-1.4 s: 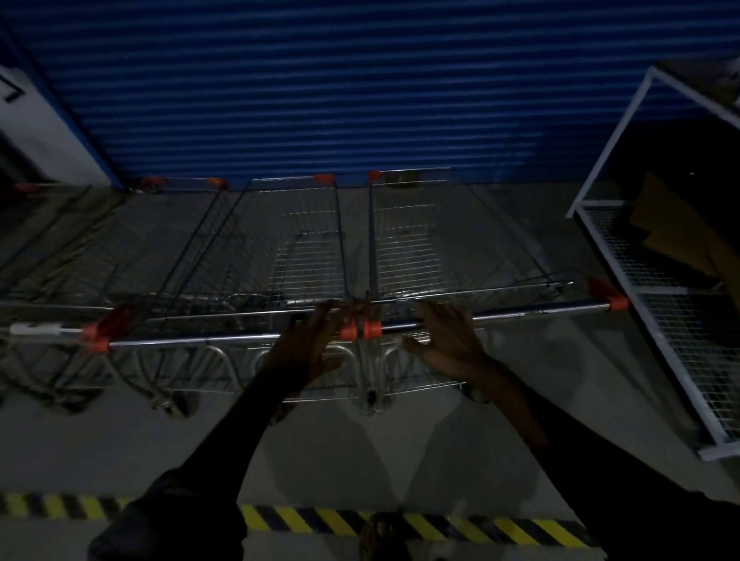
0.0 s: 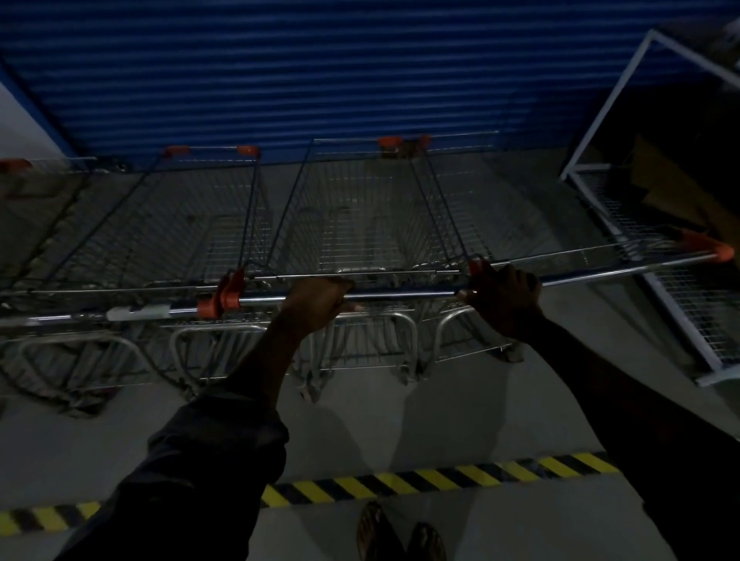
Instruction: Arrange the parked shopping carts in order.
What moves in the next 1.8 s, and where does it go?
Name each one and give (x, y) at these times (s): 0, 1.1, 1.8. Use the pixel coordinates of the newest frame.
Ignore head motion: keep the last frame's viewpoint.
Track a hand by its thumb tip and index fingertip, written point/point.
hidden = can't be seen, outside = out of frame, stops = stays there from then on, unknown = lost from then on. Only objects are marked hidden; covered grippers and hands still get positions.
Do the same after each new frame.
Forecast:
wire shopping cart with orange corners: (515, 220) (537, 217) (563, 218)
left hand: (362, 306)/(349, 287) (492, 295)/(493, 279) (512, 312)/(549, 287)
right hand: (462, 290)/(475, 265) (565, 292)/(578, 278) (574, 287)/(576, 284)

